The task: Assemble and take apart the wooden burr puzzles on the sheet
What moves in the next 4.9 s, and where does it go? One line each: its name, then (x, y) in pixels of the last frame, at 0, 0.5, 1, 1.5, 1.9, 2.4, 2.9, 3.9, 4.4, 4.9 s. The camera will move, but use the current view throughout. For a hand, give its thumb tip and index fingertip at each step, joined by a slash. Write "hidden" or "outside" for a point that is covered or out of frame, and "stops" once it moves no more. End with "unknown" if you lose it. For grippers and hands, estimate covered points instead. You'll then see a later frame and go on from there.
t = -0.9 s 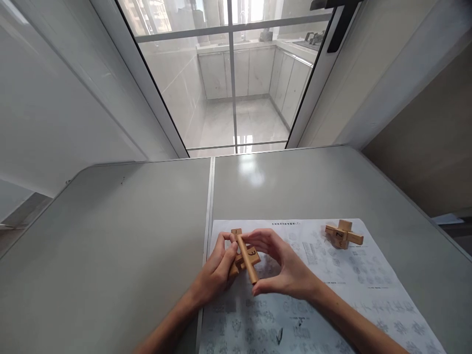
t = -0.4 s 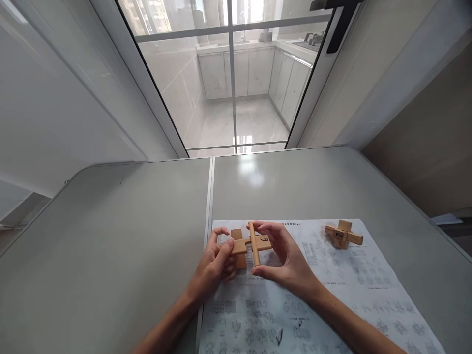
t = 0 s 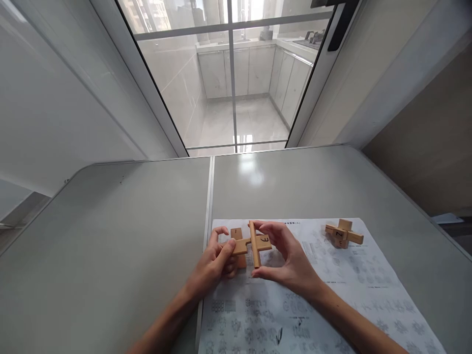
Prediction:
notched wooden puzzle piece marked 3: (251, 245) (257, 249) (257, 248) (257, 248) (232, 223) (228, 220) (231, 225) (245, 235) (239, 235) (246, 236)
slotted wooden puzzle piece marked 2: (254, 245) (248, 252) (250, 252) (249, 253) (227, 233) (227, 230) (231, 234) (244, 244) (245, 245) (249, 246)
notched wooden puzzle piece marked 1: (238, 249) (238, 249) (238, 249) (238, 249) (238, 249) (251, 240) (257, 237) (252, 248) (248, 248) (248, 252)
left hand: (235, 240)/(228, 241) (241, 244)/(233, 245) (242, 243)/(237, 246) (244, 245)/(242, 248) (223, 230)/(227, 230) (227, 232)/(233, 232) (232, 236)/(235, 234) (246, 249)/(245, 249) (248, 253)/(244, 240) (251, 258)/(243, 234)
right hand: (251, 276)/(261, 233) (245, 286)/(256, 236) (247, 283)/(257, 237) (246, 288)/(254, 235) (243, 277)/(242, 226) (246, 254)/(250, 223) (252, 260)/(254, 221) (239, 270)/(246, 227) stops

